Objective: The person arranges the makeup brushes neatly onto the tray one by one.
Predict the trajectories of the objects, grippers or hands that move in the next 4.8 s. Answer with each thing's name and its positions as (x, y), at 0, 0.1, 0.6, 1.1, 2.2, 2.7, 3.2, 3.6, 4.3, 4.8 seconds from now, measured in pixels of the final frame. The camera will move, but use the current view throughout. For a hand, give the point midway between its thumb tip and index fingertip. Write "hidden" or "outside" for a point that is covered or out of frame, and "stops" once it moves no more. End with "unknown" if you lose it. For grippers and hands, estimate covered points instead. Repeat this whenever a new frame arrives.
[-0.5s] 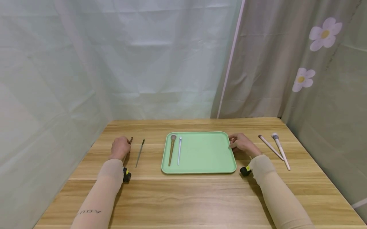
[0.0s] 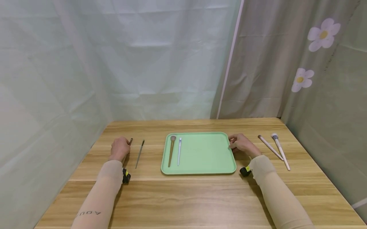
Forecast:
beige makeup brush with dark tip: (128, 153) (128, 152) (127, 152) (130, 150) (146, 142) (157, 142) (164, 142) (171, 143) (182, 148) (186, 150)
left hand: (121, 147) (121, 147) (121, 147) (124, 143) (142, 135) (152, 134) (158, 135) (168, 136) (177, 140) (180, 145)

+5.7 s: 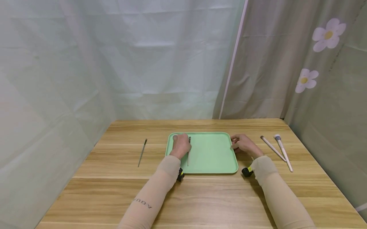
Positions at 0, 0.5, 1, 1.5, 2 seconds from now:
left hand: (180, 146) (181, 145) (181, 145) (178, 134) (165, 131)

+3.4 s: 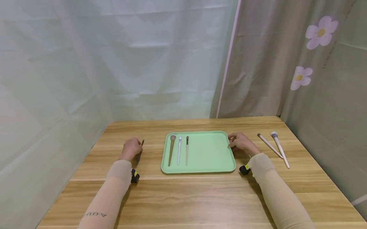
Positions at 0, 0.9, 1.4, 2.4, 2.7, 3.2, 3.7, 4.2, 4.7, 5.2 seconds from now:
thin dark green makeup brush: (140, 153) (140, 153) (141, 151) (158, 144) (166, 144) (175, 144) (182, 144) (189, 146) (193, 149) (195, 151)
left hand: (133, 147) (135, 147) (136, 144) (153, 135) (163, 135) (170, 135) (177, 137) (183, 137) (187, 141) (188, 147)

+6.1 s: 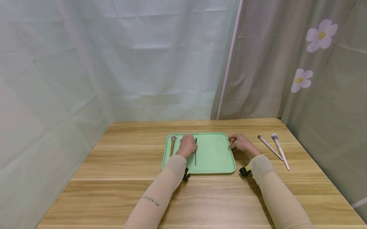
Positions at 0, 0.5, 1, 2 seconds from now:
left hand: (187, 148) (187, 148) (188, 141) (174, 130)

